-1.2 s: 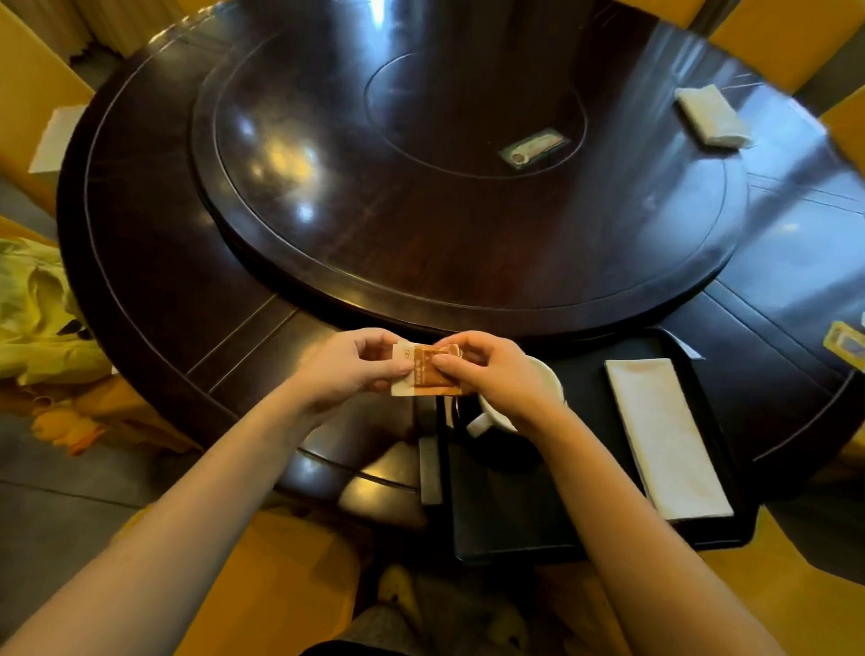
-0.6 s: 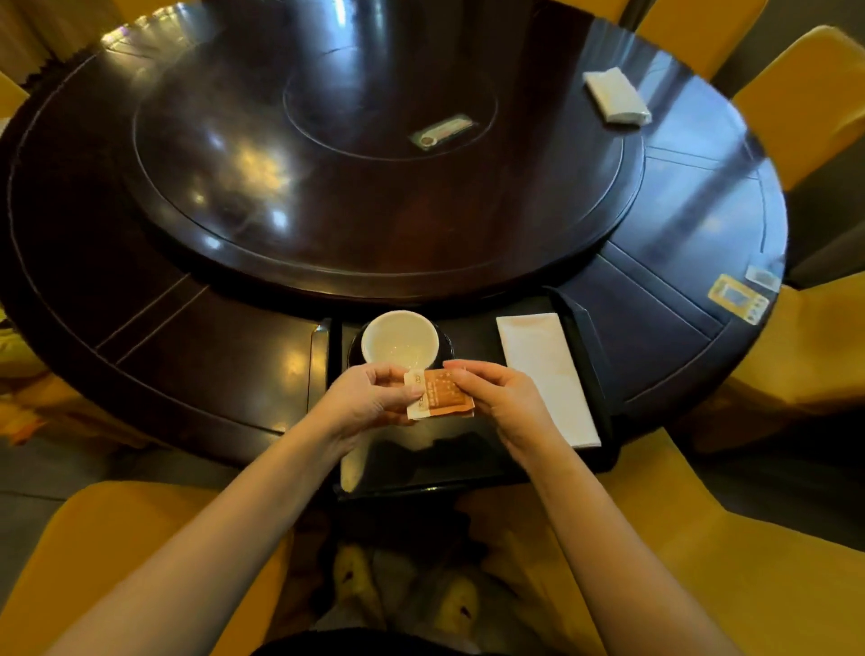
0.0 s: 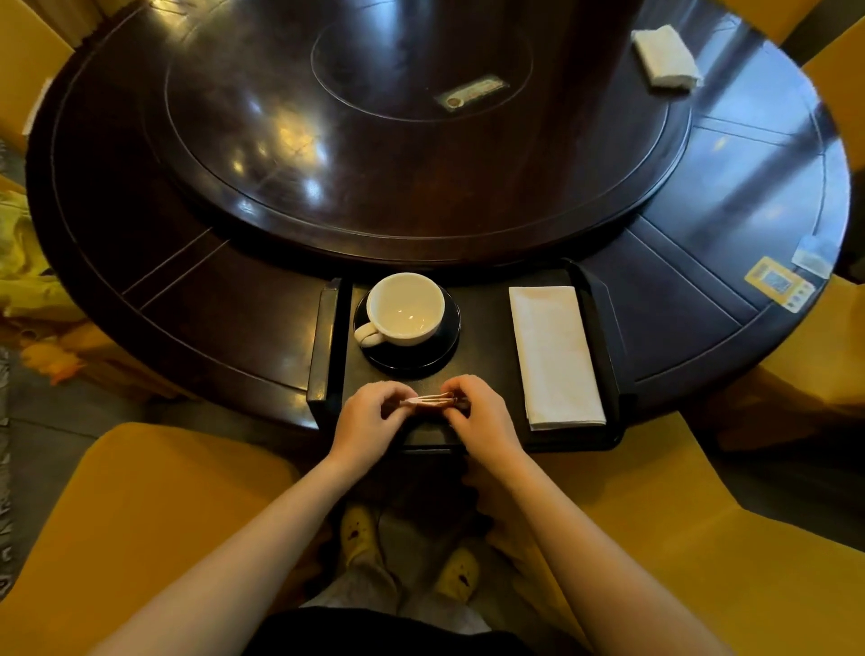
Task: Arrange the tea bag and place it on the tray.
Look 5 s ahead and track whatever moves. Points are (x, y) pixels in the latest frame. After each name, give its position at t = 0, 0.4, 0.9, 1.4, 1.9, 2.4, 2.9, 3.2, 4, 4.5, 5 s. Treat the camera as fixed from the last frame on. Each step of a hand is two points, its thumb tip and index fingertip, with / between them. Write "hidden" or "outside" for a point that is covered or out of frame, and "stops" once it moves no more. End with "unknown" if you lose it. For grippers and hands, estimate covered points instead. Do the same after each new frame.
white cup: (406, 308) (406, 308) (406, 308) (406, 308) (406, 308) (406, 308) (405, 308) (415, 307) (428, 307) stops
black saucer: (408, 333) (408, 333) (408, 333) (408, 333) (408, 333) (408, 333) (407, 330) (415, 331) (428, 332) stops
left hand: (413, 407)/(419, 395) (407, 403)/(411, 391) (401, 408)/(404, 392) (411, 419)/(403, 376) (417, 428)/(415, 383) (422, 416)/(415, 372) (380, 355)/(357, 316) (385, 353)/(371, 320) (395, 320)/(403, 283) (393, 412)/(388, 376) (411, 429)/(399, 379)
right hand: (442, 408)/(437, 391) (444, 406)/(442, 400) (447, 402)/(442, 397) (448, 395)/(445, 382) (441, 394)/(437, 381) (443, 386)/(445, 374) (452, 334)/(452, 338) (462, 339)/(459, 344) (449, 338)/(465, 297) (438, 398)/(446, 386) (439, 395)/(442, 385)

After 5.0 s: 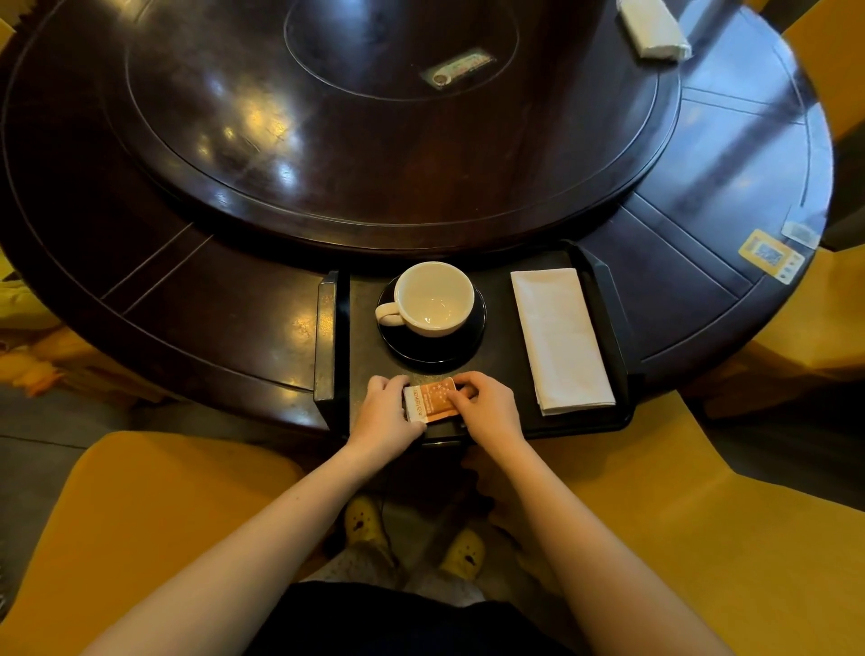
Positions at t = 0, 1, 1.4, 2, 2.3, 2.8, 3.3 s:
left hand: (424, 422)/(407, 372) (540, 399)/(526, 359) (544, 401)/(524, 365) (457, 399)/(435, 356) (408, 415)/(385, 376) (424, 417)/(413, 383) (423, 417)/(407, 380)
right hand: (449, 386)/(450, 375) (580, 355)/(592, 331) (565, 372)/(577, 341) (525, 373)/(527, 342) (459, 392)/(461, 375) (468, 405)/(467, 392) (468, 408)/(471, 391)

